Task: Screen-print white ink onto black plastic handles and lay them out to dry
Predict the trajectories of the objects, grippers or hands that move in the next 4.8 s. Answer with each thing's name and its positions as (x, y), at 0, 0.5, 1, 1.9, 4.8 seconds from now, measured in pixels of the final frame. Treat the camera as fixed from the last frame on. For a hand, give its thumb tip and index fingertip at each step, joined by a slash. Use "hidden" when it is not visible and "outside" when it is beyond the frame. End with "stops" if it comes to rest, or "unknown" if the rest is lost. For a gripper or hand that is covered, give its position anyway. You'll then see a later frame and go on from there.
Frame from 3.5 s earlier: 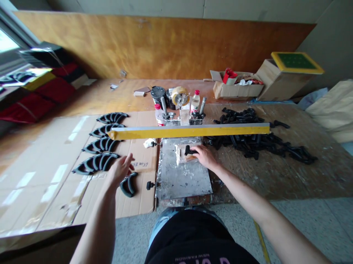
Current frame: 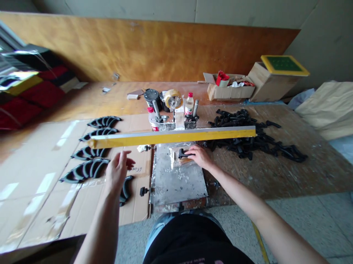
yellow-edged screen printing frame: (176, 136) (182, 171) (181, 170) hidden (187, 159)
small wooden squeegee: (179, 120) (179, 120) (176, 153) (179, 125) (179, 125)
black plastic handle: (105, 202) (98, 206) stops
left hand: (125, 155)/(130, 157) (142, 160)/(151, 159) (156, 173)/(154, 166) unknown
right hand: (190, 156)/(186, 154) (205, 140)/(202, 140) (181, 154)/(179, 155) (199, 123)/(197, 116) (208, 131)/(206, 129)

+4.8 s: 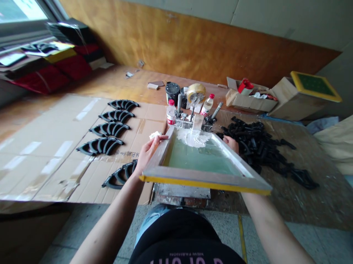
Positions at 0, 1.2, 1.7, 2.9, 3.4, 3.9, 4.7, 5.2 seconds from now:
yellow-edged screen printing frame: (197, 158) (189, 168) (210, 138) (196, 127) (196, 127) (196, 127) (196, 127) hidden
small wooden squeegee: (197, 124) (196, 146) (201, 120) hidden hidden hidden hidden hidden
nested bunch of black plastic handles: (121, 175) (121, 175) (121, 175) (116, 178) (111, 174) (108, 172) (86, 167) (86, 167)
left hand: (159, 137)/(167, 140) (166, 161)/(164, 155) (160, 125)/(167, 126) (108, 190)/(113, 201) (104, 186)/(105, 187) (117, 178)/(115, 174) (90, 183)/(84, 177) outside
right hand: (224, 136)/(221, 133) (192, 148)/(190, 143) (216, 141)/(215, 139) (128, 177)/(132, 174) (124, 176)/(128, 171) (125, 175)/(124, 171) (127, 152)/(124, 149) (111, 177)/(114, 175)

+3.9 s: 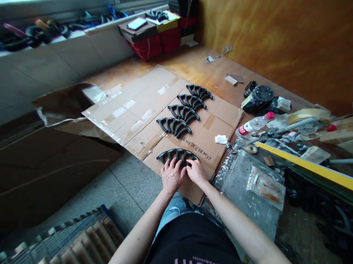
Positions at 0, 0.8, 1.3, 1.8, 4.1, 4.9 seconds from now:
nested bunch of black plastic handles: (176, 156) (160, 140) (160, 140) hidden hidden hidden
left hand: (184, 168)/(181, 161) (163, 159)/(160, 151) (137, 236)/(132, 230) outside unknown
right hand: (187, 166)/(186, 161) (199, 147)/(195, 141) (180, 164)/(178, 160) outside outside outside

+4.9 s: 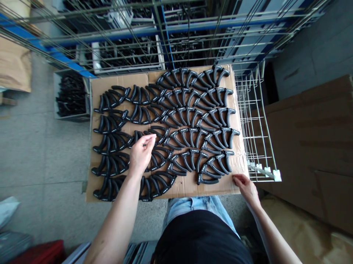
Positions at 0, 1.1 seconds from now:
left hand: (154, 138)/(155, 135) (165, 137)/(167, 137)

